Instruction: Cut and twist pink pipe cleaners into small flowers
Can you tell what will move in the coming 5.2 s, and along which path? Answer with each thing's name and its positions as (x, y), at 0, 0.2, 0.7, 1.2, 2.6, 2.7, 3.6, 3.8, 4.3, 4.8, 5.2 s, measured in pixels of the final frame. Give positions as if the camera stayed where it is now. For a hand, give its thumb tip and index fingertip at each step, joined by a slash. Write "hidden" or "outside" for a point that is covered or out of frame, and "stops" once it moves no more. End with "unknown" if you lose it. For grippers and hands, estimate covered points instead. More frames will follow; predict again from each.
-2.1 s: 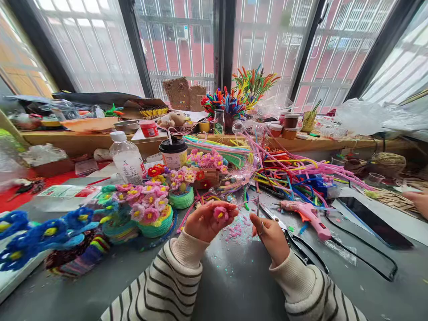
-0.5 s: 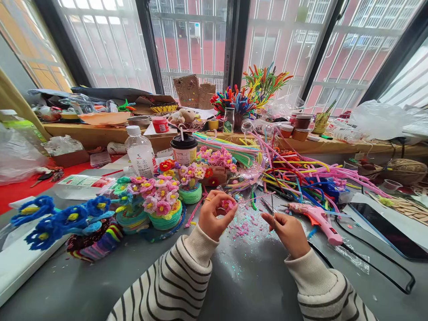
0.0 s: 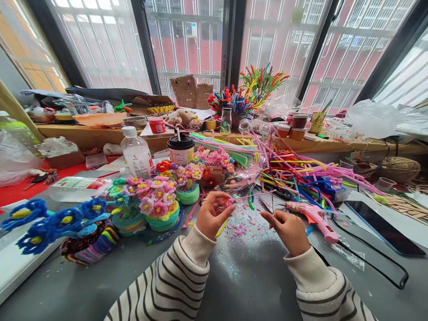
small pink pipe-cleaner flower: (229, 203) (229, 207) (229, 205) (237, 212) (236, 213) (236, 213) (237, 215) (237, 214) (239, 213) stops
small metal scissors: (271, 208) (271, 208) (276, 207) (250, 226) stops
left hand: (236, 208)/(229, 200) (234, 205)/(229, 202) (232, 202)/(230, 200) (237, 207)/(235, 209) (241, 212)/(235, 209) (241, 212)/(236, 209) (241, 210)/(238, 210) (240, 208)/(237, 209) (242, 209)/(239, 210) (241, 205)/(241, 218) (242, 210)/(241, 215)
right hand: (262, 213)/(273, 232) (262, 213)/(274, 231) (268, 212)/(265, 226) (240, 239)/(255, 241) (240, 238)/(263, 244) (240, 238)/(263, 245) (247, 239)/(254, 258) (241, 238)/(258, 250) (240, 236)/(259, 246) (238, 244)/(252, 246) (240, 238)/(257, 247)

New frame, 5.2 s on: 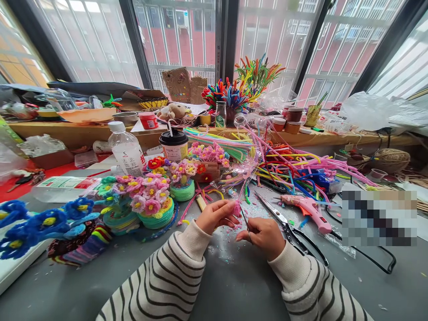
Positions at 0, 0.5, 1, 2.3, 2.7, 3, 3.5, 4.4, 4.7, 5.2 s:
small pink pipe-cleaner flower: (236, 209) (234, 204) (232, 206) (233, 209) (234, 207) (233, 207) (233, 208) (230, 202) (232, 204) (218, 193)
small metal scissors: (246, 221) (246, 220) (245, 217) (245, 217) (245, 215) (246, 215) (245, 216) (244, 218) (243, 222) (253, 210)
left hand: (236, 205)/(235, 210) (239, 211)/(231, 200) (242, 216)/(230, 204) (234, 211)/(236, 206) (233, 210)/(237, 204) (237, 212)/(236, 202) (240, 217)/(235, 207) (231, 201)/(229, 199) (237, 205)/(235, 198) (220, 193)/(219, 185)
right hand: (235, 233)/(252, 240) (234, 239)/(248, 239) (239, 224)/(254, 225) (238, 224)/(255, 226) (240, 222)/(256, 227) (237, 227)/(254, 227) (238, 224)/(255, 226) (238, 232)/(247, 244) (238, 238)/(247, 245) (243, 221)/(252, 237)

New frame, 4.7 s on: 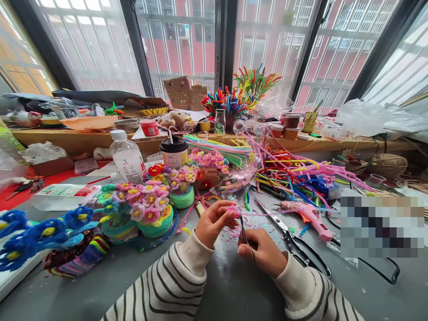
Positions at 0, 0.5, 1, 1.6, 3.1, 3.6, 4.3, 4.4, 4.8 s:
small pink pipe-cleaner flower: (232, 211) (218, 200) (197, 159) (206, 154) (207, 154) (208, 152) (208, 143) (206, 141) (201, 126)
small metal scissors: (243, 230) (253, 218) (249, 221) (245, 225) (241, 231) stops
left hand: (236, 213)/(235, 205) (219, 201)/(219, 192) (198, 167)/(202, 151) (206, 160)/(209, 146) (214, 156)/(206, 147) (211, 158)/(208, 147) (207, 147)/(203, 131) (204, 146)/(200, 130) (202, 132)/(193, 119)
right hand: (238, 247)/(247, 254) (243, 228)/(252, 246) (240, 232)/(250, 247) (235, 237)/(250, 250) (233, 244)/(246, 254) (232, 245)/(247, 253) (231, 248)/(245, 254) stops

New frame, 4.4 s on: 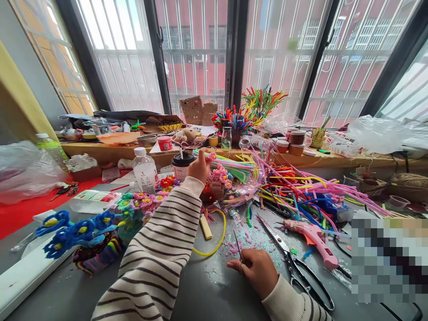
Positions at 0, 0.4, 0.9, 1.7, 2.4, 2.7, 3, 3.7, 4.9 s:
small pink pipe-cleaner flower: (211, 158) (207, 146) (208, 156) (212, 168) hidden hidden hidden hidden hidden
small metal scissors: (238, 248) (238, 247) (238, 248) (237, 250) (241, 244) (252, 235) (249, 237) (264, 225) hidden
left hand: (210, 162)/(206, 148) (207, 151)/(200, 140) (210, 160)/(203, 152) (209, 172)/(212, 169) (217, 170)/(215, 161) (248, 241)/(245, 221) (257, 276)/(253, 244) (230, 239)/(229, 225) (244, 218)/(248, 210)
right hand: (228, 263)/(243, 272) (227, 264)/(243, 272) (227, 263)/(242, 274) (228, 268)/(241, 274) (231, 258)/(245, 270) (240, 247)/(248, 263) (238, 249)/(251, 266) (265, 235)/(263, 240) outside/(145, 304)

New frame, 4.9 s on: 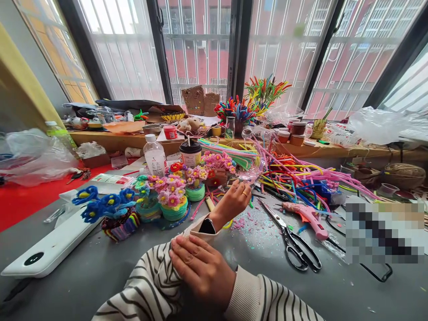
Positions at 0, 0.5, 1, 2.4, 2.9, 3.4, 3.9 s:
left hand: (247, 197)/(251, 191) (241, 198)/(246, 193) (228, 200)/(225, 195) (223, 198)/(224, 191) (222, 199)/(221, 193) stops
right hand: (184, 269)/(169, 256) (179, 282)/(165, 268) (178, 274)/(168, 261) (238, 213)/(233, 208) (290, 186)/(290, 190) (324, 177)/(324, 174) (329, 172)/(324, 171)

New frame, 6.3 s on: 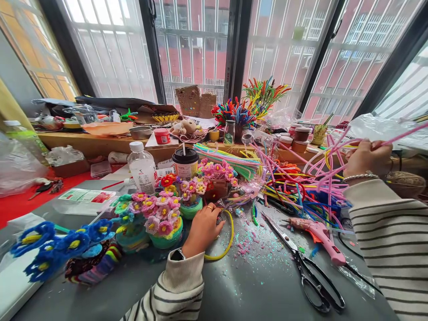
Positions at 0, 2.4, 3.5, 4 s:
bunch of long pink pipe cleaners: (371, 148) (336, 136) (233, 204) (228, 229)
left hand: (222, 222)/(221, 212) (219, 224)/(219, 215) (238, 222)/(238, 217) (231, 221)/(230, 229)
right hand: (360, 143)/(338, 143) (333, 114)/(326, 115) (241, 224)/(226, 209) (285, 241)/(277, 216)

